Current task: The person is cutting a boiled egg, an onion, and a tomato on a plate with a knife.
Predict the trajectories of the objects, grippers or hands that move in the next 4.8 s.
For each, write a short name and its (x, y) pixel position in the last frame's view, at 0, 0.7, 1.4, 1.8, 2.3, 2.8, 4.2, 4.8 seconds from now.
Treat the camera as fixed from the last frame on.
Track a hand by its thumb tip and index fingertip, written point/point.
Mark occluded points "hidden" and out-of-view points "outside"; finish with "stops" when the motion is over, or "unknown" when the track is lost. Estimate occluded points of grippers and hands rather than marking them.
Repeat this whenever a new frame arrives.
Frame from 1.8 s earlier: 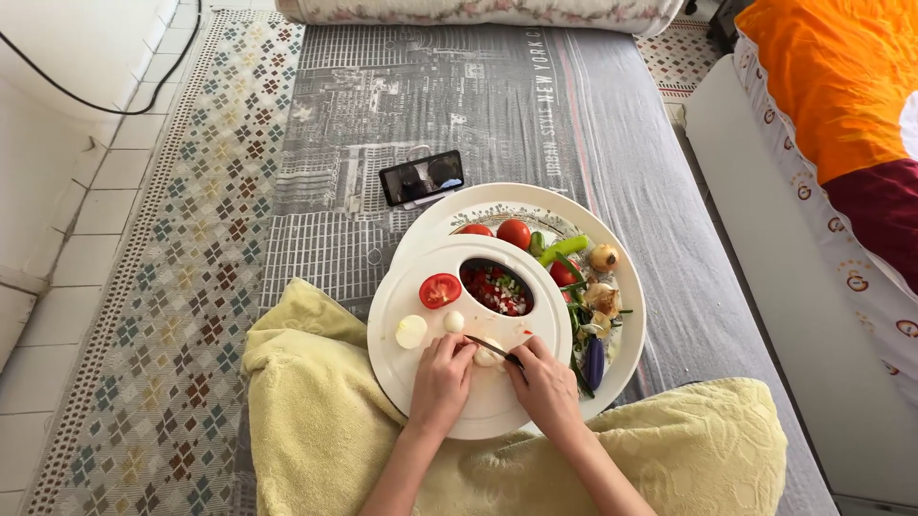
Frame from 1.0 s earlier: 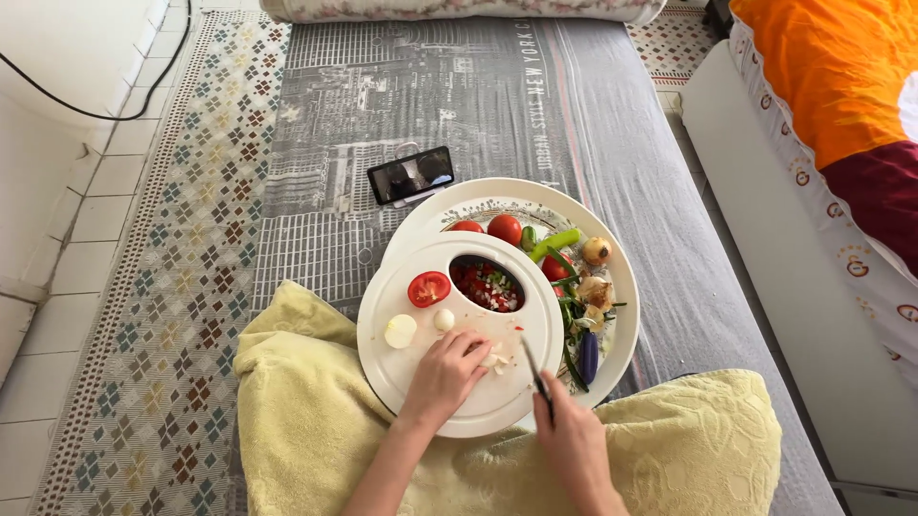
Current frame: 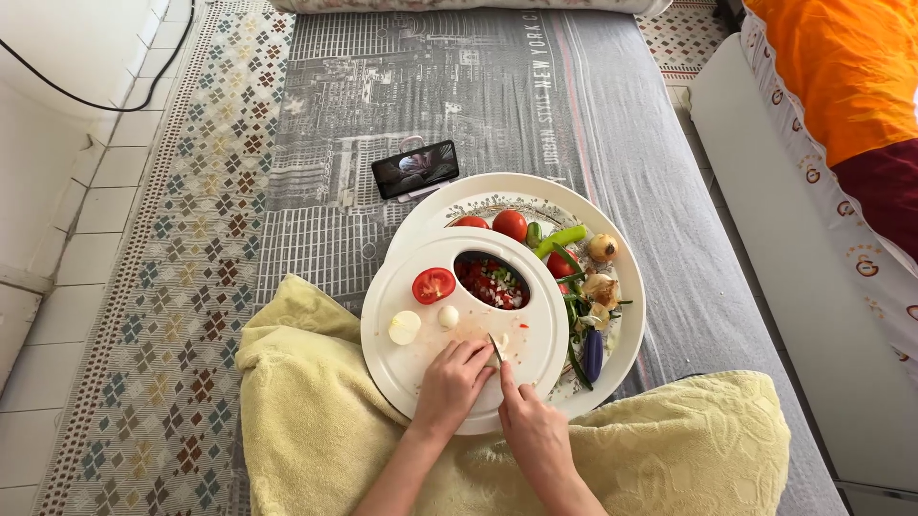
black-handled knife: (502, 361) (507, 362) (495, 378) (487, 354) (496, 378) (488, 371) (517, 347) (507, 352)
left hand: (491, 372)/(490, 350) (487, 366)/(484, 339) (481, 361)/(481, 339) (479, 362)/(478, 343) (478, 361)/(476, 341) (473, 360)/(472, 348) (504, 344)/(501, 342) (496, 341)/(492, 340)
right hand: (505, 403)/(504, 359) (510, 405)/(510, 363) (503, 426)/(501, 385) (493, 396)/(490, 351) (506, 428)/(503, 385) (498, 417)/(494, 374) (536, 385)/(523, 349) (516, 389)/(510, 353)

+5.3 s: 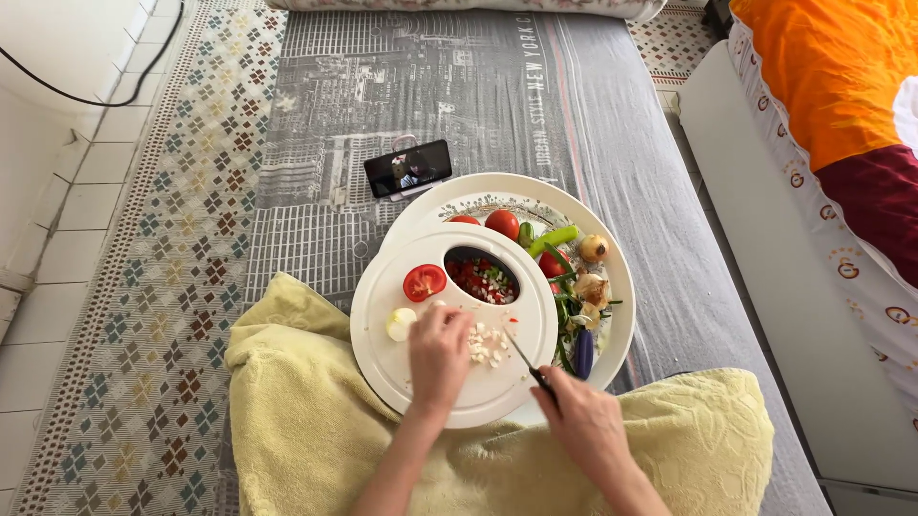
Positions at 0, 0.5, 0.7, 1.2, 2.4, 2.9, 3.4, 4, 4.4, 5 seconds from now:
black-handled knife: (532, 370) (509, 329) (516, 310) (526, 309) (521, 314) (478, 352) (471, 346) (469, 342) (474, 358) (473, 373)
sliced white onion piece: (486, 345) (480, 324) (489, 295) hidden hidden hidden hidden hidden hidden hidden
small peeled onion piece: (438, 305) (438, 305) hidden hidden (464, 331) stops
left hand: (472, 329)/(473, 319) (432, 321)/(433, 307) (438, 325)/(444, 308) (435, 330)/(443, 308) (461, 332)/(456, 330) (462, 341)/(456, 337) (461, 344)/(461, 329) (460, 344)/(460, 333) stops
right hand: (535, 389)/(545, 375) (533, 344)/(520, 326) (531, 320)/(526, 308) (549, 313)/(538, 303) (527, 331)/(527, 316) (482, 379)/(479, 345) (476, 382)/(474, 344) (476, 380)/(472, 347) (482, 405)/(477, 363) (481, 415)/(476, 376)

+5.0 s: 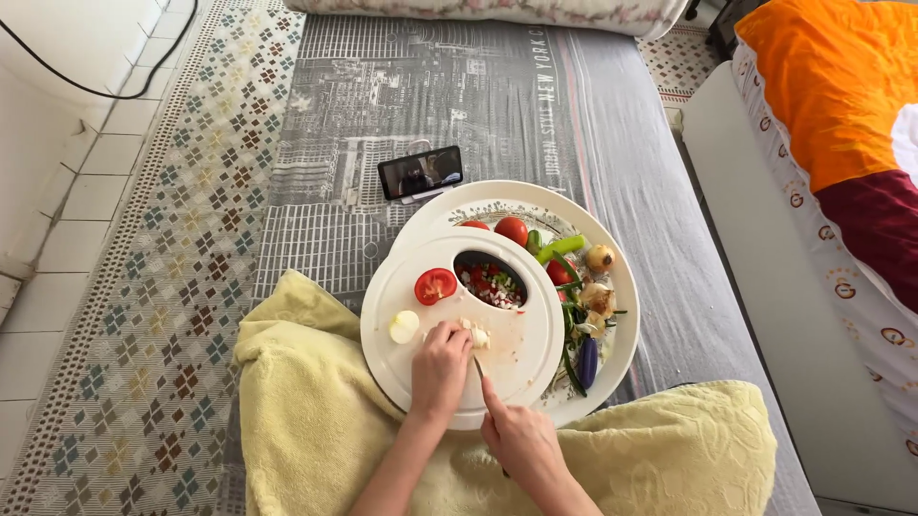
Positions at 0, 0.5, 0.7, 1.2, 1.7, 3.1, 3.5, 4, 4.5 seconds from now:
black-handled knife: (480, 374) (531, 399) (517, 388) (491, 339) (498, 368) (495, 399) (483, 342) (482, 361) (525, 361)
left hand: (469, 343)/(468, 338) (465, 339)/(482, 334) (479, 347)/(480, 335) (479, 346)/(481, 337) (484, 343)/(483, 333) (476, 341)/(474, 336) (470, 338)/(469, 329) (475, 340)/(475, 339) (435, 322)/(438, 309)
right hand: (488, 416)/(484, 377) (528, 412)/(530, 373) (513, 402)/(517, 361) (490, 373)/(493, 339) (496, 396)/(500, 365) (497, 419)/(495, 383) (484, 375)/(485, 337) (487, 405)/(489, 363) (546, 372)/(528, 344)

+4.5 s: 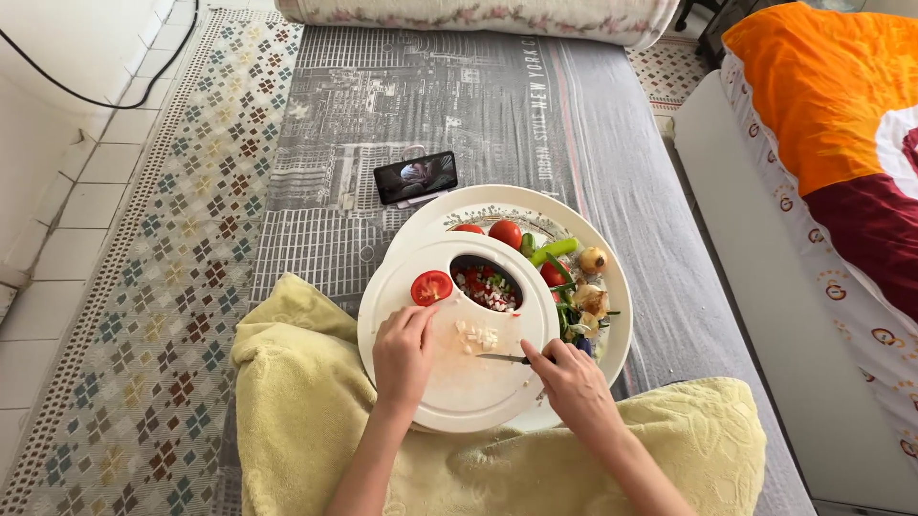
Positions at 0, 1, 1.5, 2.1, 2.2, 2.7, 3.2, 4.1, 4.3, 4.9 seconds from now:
black-handled knife: (518, 358) (494, 336) (512, 290) (511, 299) (510, 286) (502, 301) (525, 295) (504, 324) (505, 330) (496, 336)
small peeled onion piece: (479, 337) (473, 323) (494, 295) hidden hidden hidden hidden hidden hidden hidden
tomato half: (432, 288) (432, 288) (432, 288) (429, 286) (422, 283) (401, 279) (476, 303) (485, 319) stops
left hand: (429, 321)/(433, 308) (404, 305)/(403, 290) (422, 316)/(393, 291) (433, 304)/(420, 273) (428, 303)/(410, 270) (416, 289)/(390, 265) (461, 311)/(467, 290) (476, 323)/(494, 314) (483, 329)/(497, 317) (497, 356)/(499, 311)
right hand: (539, 369)/(521, 342) (514, 349)/(504, 336) (524, 307)/(518, 294) (526, 314)/(515, 305) (526, 304)/(517, 292) (504, 322)/(498, 311) (539, 309)/(539, 304) (490, 344)/(511, 342) (490, 343)/(492, 350) (497, 339)/(515, 371)

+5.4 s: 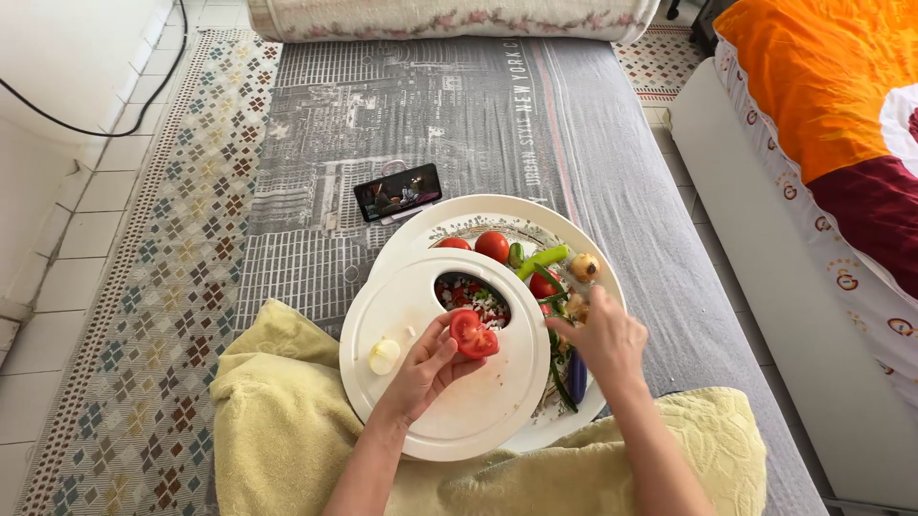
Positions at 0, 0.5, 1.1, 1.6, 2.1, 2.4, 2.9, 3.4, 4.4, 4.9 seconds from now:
black-handled knife: (562, 311) (509, 335) (504, 339) (506, 344) (501, 346) (499, 345) (501, 353) (492, 369) (488, 370) (486, 360)
tomato half: (472, 334) (480, 342) (478, 323) (481, 334) (480, 331) (476, 330) (477, 338) (468, 347) (406, 350) (462, 375)
left hand: (450, 334)/(465, 313) (465, 356)/(476, 323) (478, 348)/(468, 307) (460, 342)/(464, 322) (471, 350)/(466, 328) (464, 343)/(458, 325) (457, 343)/(474, 332) (464, 361)/(464, 341) (374, 338)/(410, 348) (426, 339)/(462, 362)
right hand: (545, 323)/(593, 311) (480, 378)/(525, 352) (492, 343)/(522, 354) (479, 363)/(520, 360) (478, 359)/(514, 363) (478, 355)/(512, 361) (477, 368)/(510, 367) (465, 373)/(493, 377) (496, 384)/(501, 386) (460, 409)/(505, 371)

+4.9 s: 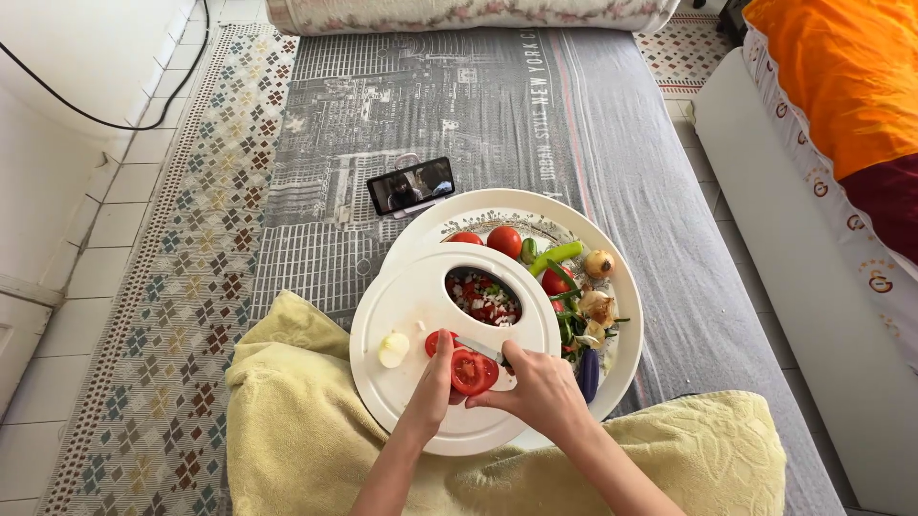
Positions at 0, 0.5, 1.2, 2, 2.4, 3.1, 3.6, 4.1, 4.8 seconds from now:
black-handled knife: (496, 357) (499, 362) (503, 363) (510, 365) (508, 365) (488, 364) (540, 355) (542, 338) (544, 342)
tomato half: (472, 371) (477, 374) (471, 355) (479, 348) (477, 343) (464, 348) (430, 299) (430, 313) (430, 313)
notched tomato slice: (438, 343) (438, 343) (438, 343) (438, 343) (438, 343) (438, 343) (438, 343) (435, 347) (419, 343)
round tomato slice: hidden hidden hidden hidden hidden hidden (456, 355) (446, 355) (431, 354)
round tomato slice: hidden hidden hidden hidden hidden (487, 347) (480, 344) (481, 343) (478, 365)
left hand: (436, 334)/(472, 358) (446, 337)/(470, 383) (442, 345)/(472, 346) (445, 346)/(481, 365) (468, 354)/(470, 328) (470, 356)/(468, 335) (435, 309)/(428, 286) (492, 361)/(488, 334) (478, 386)/(461, 337)
right hand: (469, 405)/(515, 368) (473, 403)/(513, 376) (473, 381)/(510, 367) (486, 369)/(520, 376) (485, 366)/(518, 378) (489, 370)/(510, 396) (531, 366)/(547, 362) (550, 353)/(550, 337) (547, 351)/(544, 335)

